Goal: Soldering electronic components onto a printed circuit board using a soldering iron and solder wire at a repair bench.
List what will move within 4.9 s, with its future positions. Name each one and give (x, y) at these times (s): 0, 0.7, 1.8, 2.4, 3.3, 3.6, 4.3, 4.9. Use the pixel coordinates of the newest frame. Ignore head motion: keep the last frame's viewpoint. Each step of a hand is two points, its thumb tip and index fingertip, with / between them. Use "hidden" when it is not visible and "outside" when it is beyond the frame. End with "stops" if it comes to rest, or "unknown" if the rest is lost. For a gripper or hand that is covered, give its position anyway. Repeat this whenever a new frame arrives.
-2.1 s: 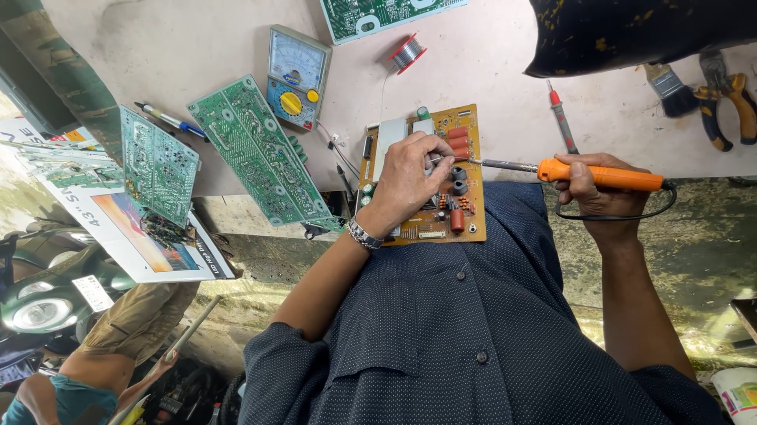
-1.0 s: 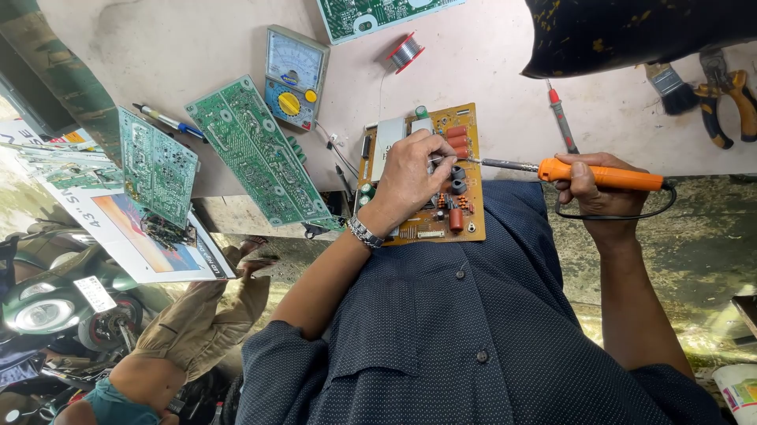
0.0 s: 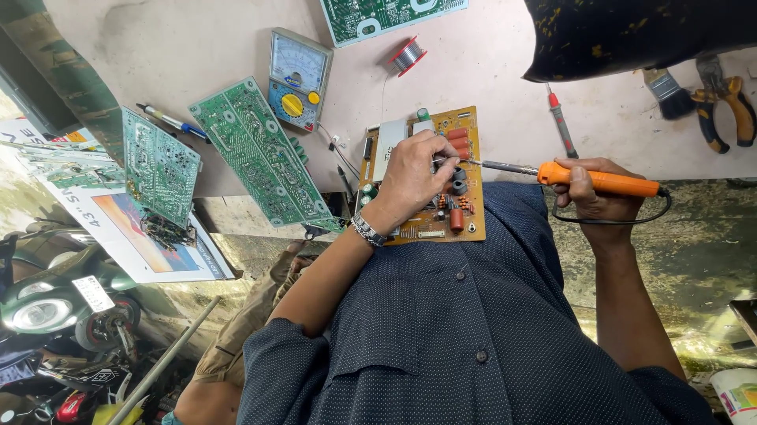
orange soldering iron: (577, 178) (577, 178) (574, 178) (576, 179) (575, 179) (575, 176) (576, 167) (580, 158)
right hand: (570, 167)/(561, 162) (571, 168)/(562, 163) (568, 169)/(559, 163) (570, 168)/(560, 163) (569, 169)/(562, 162) (568, 164)/(560, 163) (574, 155)/(560, 154) (578, 143)/(563, 145)

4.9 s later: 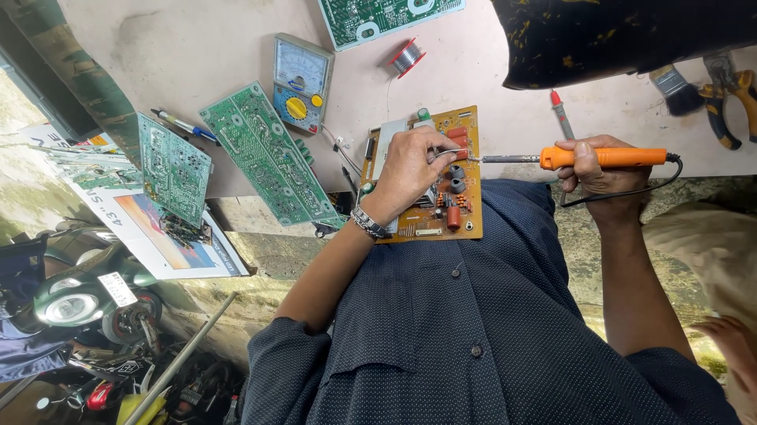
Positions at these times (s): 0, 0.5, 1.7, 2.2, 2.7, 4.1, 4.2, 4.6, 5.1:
orange soldering iron: (580, 157) (595, 151) (580, 144) (579, 146) (578, 145) (579, 137) (577, 138) (580, 125) (578, 118)
brown circuit board with heatsinks: (426, 177) (426, 177) (426, 177) (426, 177) (426, 177) (425, 171) (424, 172) (427, 160) (431, 153)
left hand: (458, 155)/(458, 149) (458, 154)/(458, 146) (457, 151)/(457, 149) (457, 152)/(457, 151) (459, 152)/(458, 150) (446, 234)/(423, 195) (447, 228)/(416, 194) (439, 199)/(419, 172) (444, 189)/(417, 159)
right hand: (578, 141)/(563, 144) (597, 135)/(577, 136) (581, 128)/(558, 130) (581, 134)/(560, 135) (581, 133)/(563, 138) (582, 116)/(562, 126) (580, 115)/(561, 126) (585, 100)/(563, 113) (577, 95)/(568, 115)

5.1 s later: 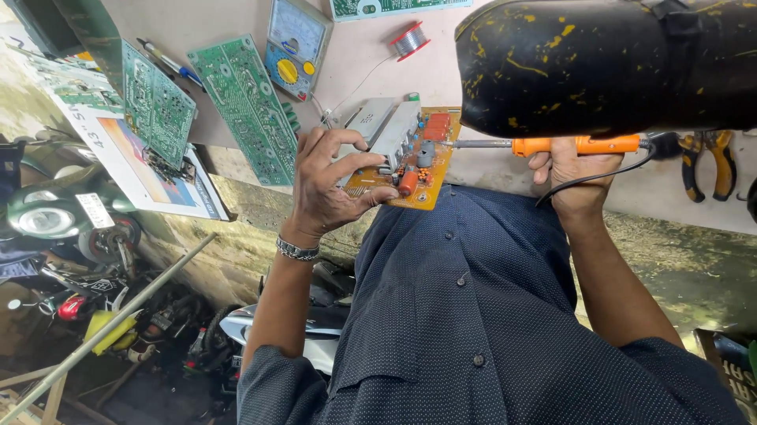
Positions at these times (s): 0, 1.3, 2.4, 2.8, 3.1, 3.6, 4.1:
orange soldering iron: (551, 145) (471, 141) (680, 267) (594, 338) (523, 311) (536, 254) (554, 213)
brown circuit board with heatsinks: (399, 153) (402, 149) (400, 159) (407, 164) (397, 166) stops
left hand: (398, 195)/(381, 158) (398, 181)/(380, 147) (403, 218)/(389, 191) (396, 231)/(388, 220) (368, 218)/(379, 215) (401, 169)/(424, 150) (416, 164)/(421, 154)
right hand: (555, 122)/(543, 140) (549, 128)/(594, 96) (705, 269)/(680, 260) (611, 330)/(608, 322) (518, 307)/(530, 294) (548, 247)/(541, 234) (569, 197)/(551, 205)

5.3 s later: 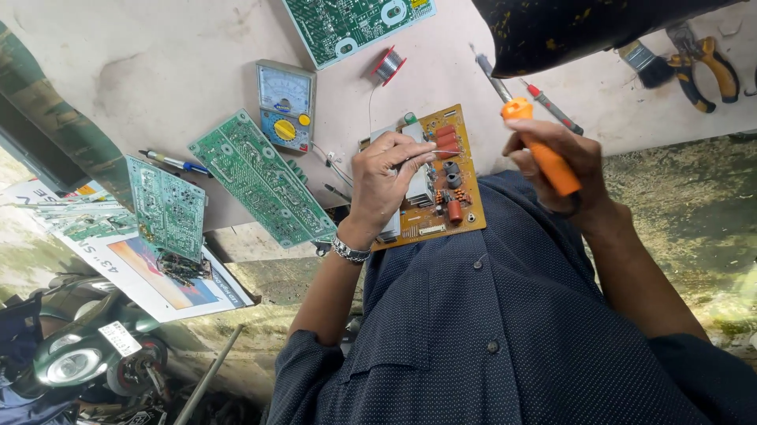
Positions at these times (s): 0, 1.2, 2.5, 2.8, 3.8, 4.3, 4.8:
orange soldering iron: (532, 136) (564, 154) (564, 153) (563, 151) (585, 167) (585, 160) (585, 153)
left hand: (434, 154)/(436, 147) (442, 157)/(441, 157) (442, 158)/(441, 161) (443, 158)/(443, 158) (364, 60)/(375, 73) unknown
right hand: (511, 153)/(513, 125) (568, 140)/(546, 142) (571, 134)/(550, 145) (568, 130)/(549, 137) (573, 151)/(562, 184) unknown

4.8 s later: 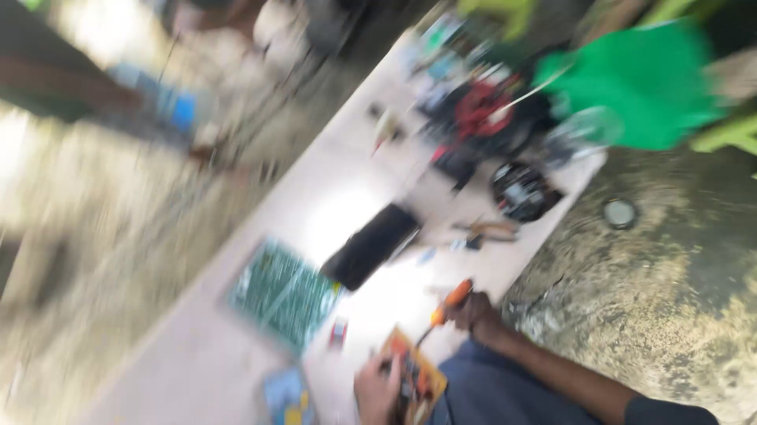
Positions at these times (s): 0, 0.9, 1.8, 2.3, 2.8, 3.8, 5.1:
orange soldering iron: (448, 306) (432, 319) (434, 322) (429, 326) (425, 327) (418, 330) (409, 337)
left hand: (398, 357)/(392, 362) (386, 381)/(386, 381) (395, 379)/(391, 382) (397, 380)/(391, 380) (396, 380)/(391, 381) (395, 378)/(390, 382) (386, 373)/(391, 387)
right hand: (471, 296)/(465, 294) (422, 310)/(425, 320) (423, 312)/(426, 322) (419, 318)/(422, 326) (414, 320)/(418, 328) (406, 323)/(412, 329) (396, 335)/(405, 337)

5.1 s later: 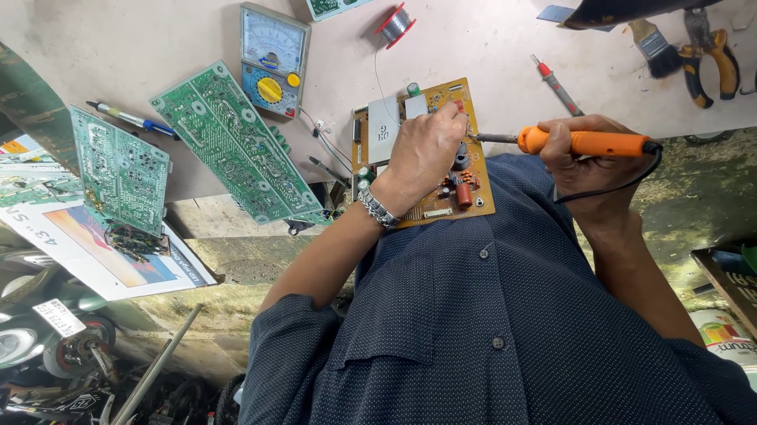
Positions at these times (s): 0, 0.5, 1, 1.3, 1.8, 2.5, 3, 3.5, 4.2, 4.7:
orange soldering iron: (561, 142) (557, 140) (565, 142) (580, 137) (577, 130) (587, 132) (578, 129) stops
left hand: (454, 120)/(448, 141) (449, 121)/(448, 143) (453, 123)/(448, 137) (452, 128)/(457, 125) (456, 133)/(461, 127) (454, 134)/(461, 128) (458, 133)/(463, 127) (448, 126)/(452, 121) (443, 129)/(448, 122) (437, 129)/(439, 122)
right hand: (551, 122)/(551, 131) (546, 122)/(547, 129) (561, 117)/(558, 129) (584, 114)/(570, 126) (580, 109)/(563, 118) (592, 109)/(572, 118) (583, 109)/(563, 117) (584, 108)/(570, 120) (584, 105)/(566, 114) (585, 105)/(566, 113)

